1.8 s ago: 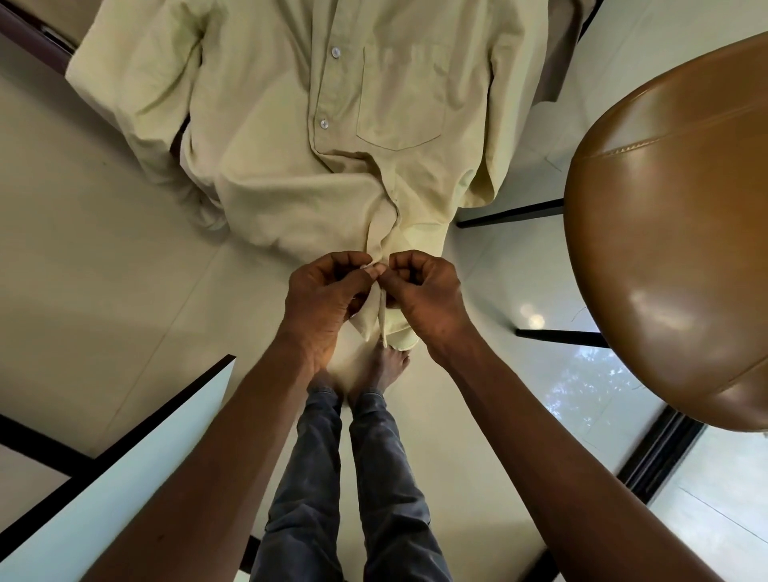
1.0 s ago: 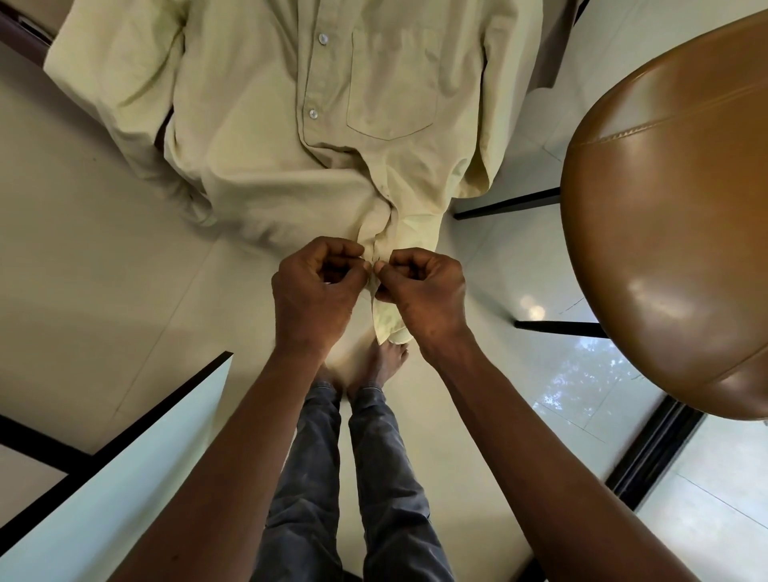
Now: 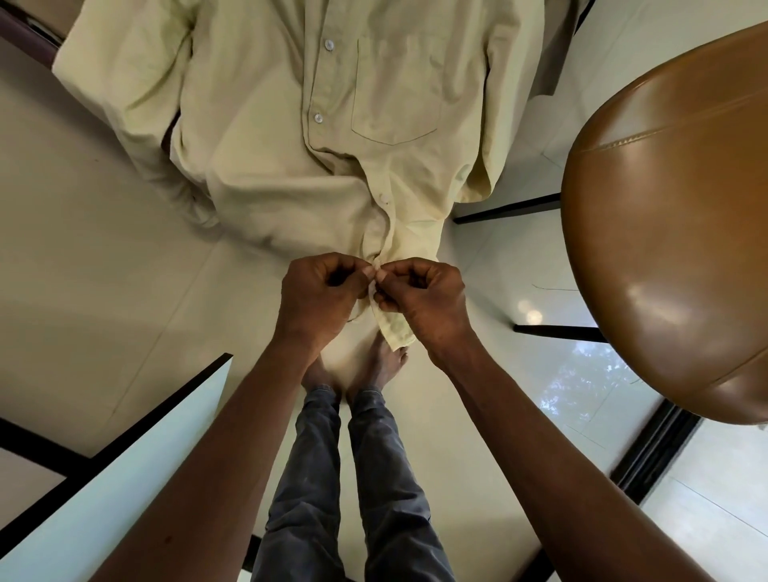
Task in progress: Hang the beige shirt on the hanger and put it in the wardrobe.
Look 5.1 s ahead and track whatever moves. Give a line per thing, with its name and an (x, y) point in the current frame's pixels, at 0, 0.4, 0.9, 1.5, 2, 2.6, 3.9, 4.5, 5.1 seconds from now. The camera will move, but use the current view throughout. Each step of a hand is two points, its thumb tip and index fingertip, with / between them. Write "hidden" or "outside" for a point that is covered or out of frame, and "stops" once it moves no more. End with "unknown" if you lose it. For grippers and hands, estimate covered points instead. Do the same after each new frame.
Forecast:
beige button-up shirt: (334, 114) (330, 114) (331, 113) (330, 122) (327, 115) (335, 56) outside hidden hidden
left hand: (371, 271)/(373, 274) (360, 274)/(373, 276) (356, 260)/(373, 277) (357, 269)/(376, 277) (355, 247)/(367, 264) (318, 200)/(317, 204) outside unknown
right hand: (382, 276)/(382, 279) (380, 271)/(375, 278) (373, 270)/(369, 263) (370, 268)/(365, 269) (370, 255)/(371, 253) (418, 198)/(411, 187) outside unknown

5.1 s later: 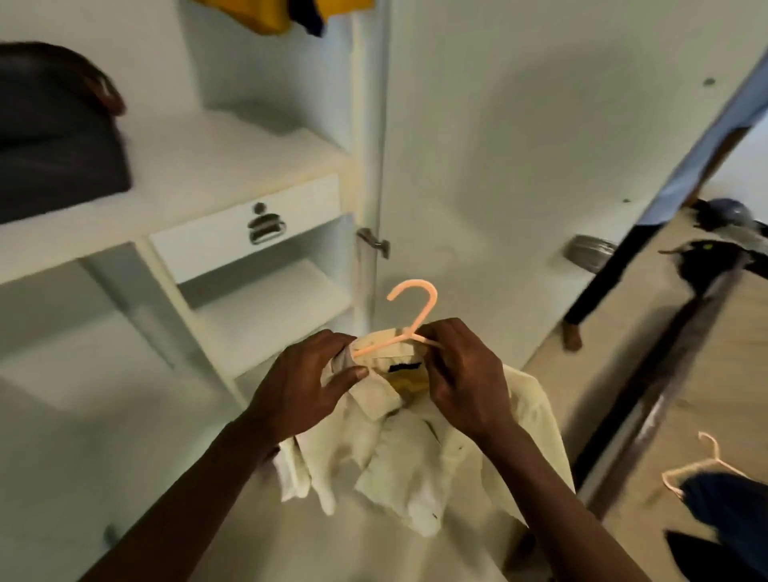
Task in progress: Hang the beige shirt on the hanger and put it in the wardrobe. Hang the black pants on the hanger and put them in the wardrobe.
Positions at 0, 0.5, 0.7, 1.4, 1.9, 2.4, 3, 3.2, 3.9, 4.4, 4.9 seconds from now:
beige button-up shirt: (402, 444) (189, 198) (147, 16) outside outside outside outside outside hidden hidden hidden
pink plastic hanger: (406, 335) outside outside outside outside outside outside outside hidden hidden hidden
left hand: (367, 367)/(362, 346) (109, 12)/(95, 41) outside outside outside outside outside outside (490, 284)/(520, 261) (541, 444)/(566, 440) (669, 506)/(685, 506)
right hand: (428, 355)/(420, 339) (256, 49)/(261, 51) outside outside unknown

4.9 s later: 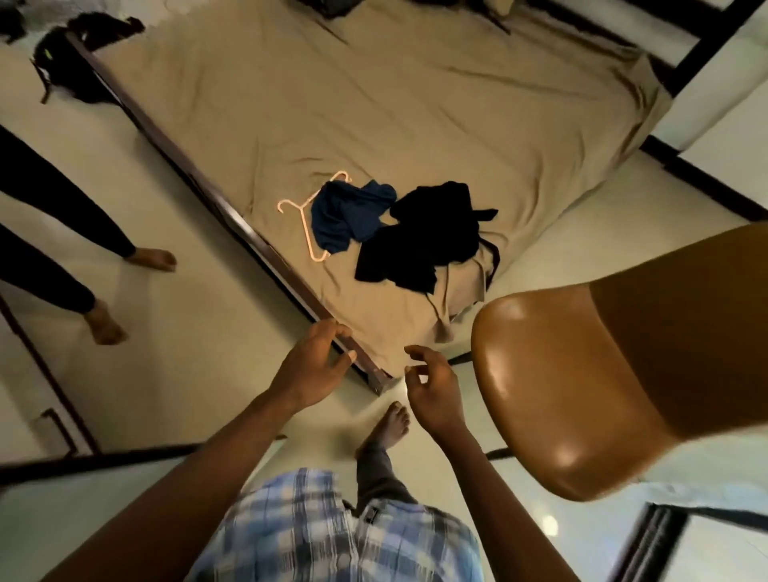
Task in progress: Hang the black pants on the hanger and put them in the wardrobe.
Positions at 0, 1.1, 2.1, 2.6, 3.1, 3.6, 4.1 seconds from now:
black pants: (426, 234) (426, 234) (411, 246) (405, 214) (428, 131) (404, 109) (391, 71)
left hand: (351, 357)/(350, 337) (370, 274)/(358, 263) (366, 260)/(367, 265) (390, 224)/(377, 211) (422, 139)/(414, 117) (332, 33)/(345, 15) outside
right hand: (410, 372)/(408, 350) (408, 265)/(434, 262) (433, 246)/(427, 216) (426, 193)/(418, 192) (439, 44)/(431, 40) (528, 45)/(509, 16) outside

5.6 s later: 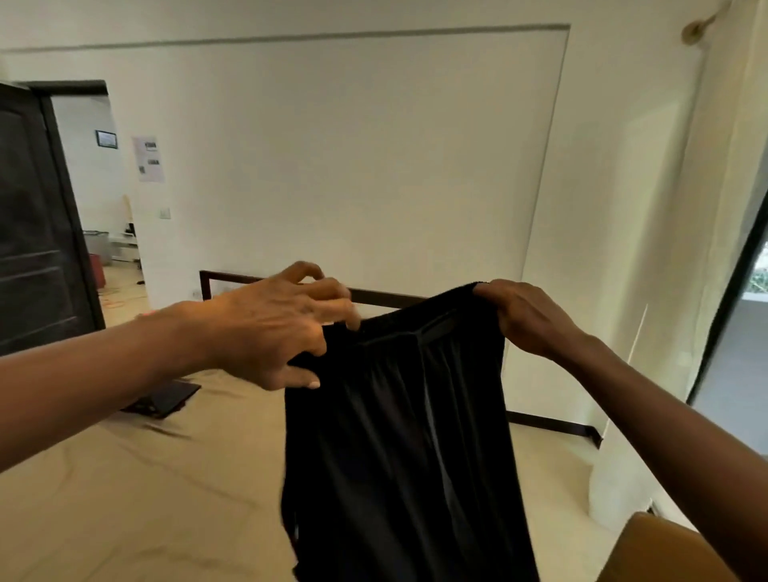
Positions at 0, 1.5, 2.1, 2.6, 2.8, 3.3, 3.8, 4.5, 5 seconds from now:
black pants: (402, 444) (370, 541) outside outside outside outside outside outside (383, 578)
left hand: (325, 387)/(306, 362) (282, 410)/(278, 410) (348, 549)/(345, 558) outside outside outside outside outside (306, 520)/(314, 519)
right hand: (495, 306)/(469, 298) (457, 403)/(453, 415) (394, 557)/(393, 556) outside/(401, 576) outside/(405, 578) (421, 573)/(424, 567) (413, 538)/(397, 558) (446, 507)/(432, 500) (453, 440)/(443, 437)

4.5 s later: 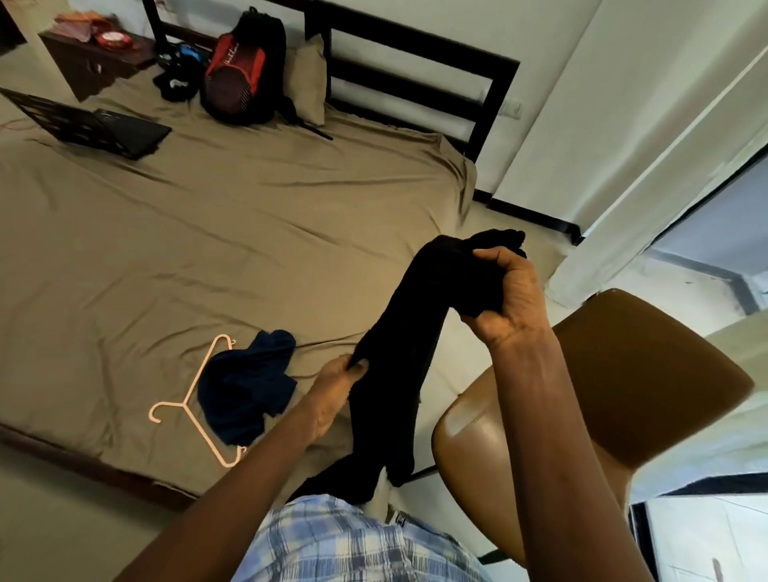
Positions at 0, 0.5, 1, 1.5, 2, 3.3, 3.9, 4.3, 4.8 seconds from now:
black pants: (396, 354) (382, 311) (245, 147) (283, 381) (281, 395) (273, 398) (279, 393) (279, 390) (267, 398)
left hand: (365, 364)/(373, 362) (310, 258)/(318, 257) (107, 51)/(119, 30) (239, 418)/(236, 411) (276, 485)/(277, 486) (228, 420)/(226, 426) (259, 398)/(251, 397) (227, 393)/(232, 392) (230, 417)/(229, 422)
right hand: (469, 257)/(454, 249) (497, 187)/(492, 178) (421, 122)/(417, 109) (394, 388)/(396, 387) (394, 439)/(399, 434) (316, 404)/(324, 393) (311, 377)/(312, 380) (323, 368)/(321, 371) (275, 389)/(278, 381)

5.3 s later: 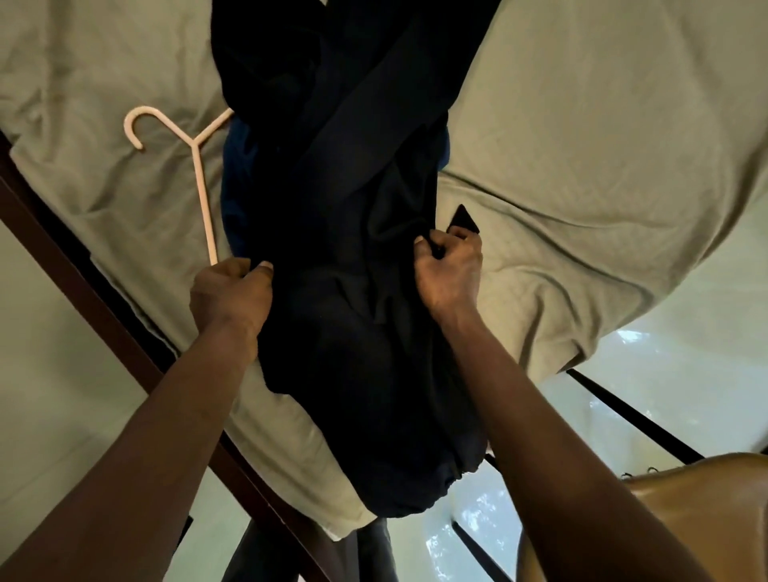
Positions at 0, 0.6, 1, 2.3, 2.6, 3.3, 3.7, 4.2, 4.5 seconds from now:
black pants: (354, 240) (372, 248) (442, 303) hidden hidden outside (397, 305) (384, 291) (384, 291)
pink plastic hanger: (197, 146) (197, 146) (197, 146) (197, 146) (197, 146) (197, 146) (197, 146) (199, 144) (180, 118)
left hand: (267, 259)/(264, 269) (274, 260)/(283, 264) (210, 204)/(252, 217) unknown
right hand: (419, 237)/(420, 237) (447, 248)/(435, 245) (630, 260)/(615, 241) unknown

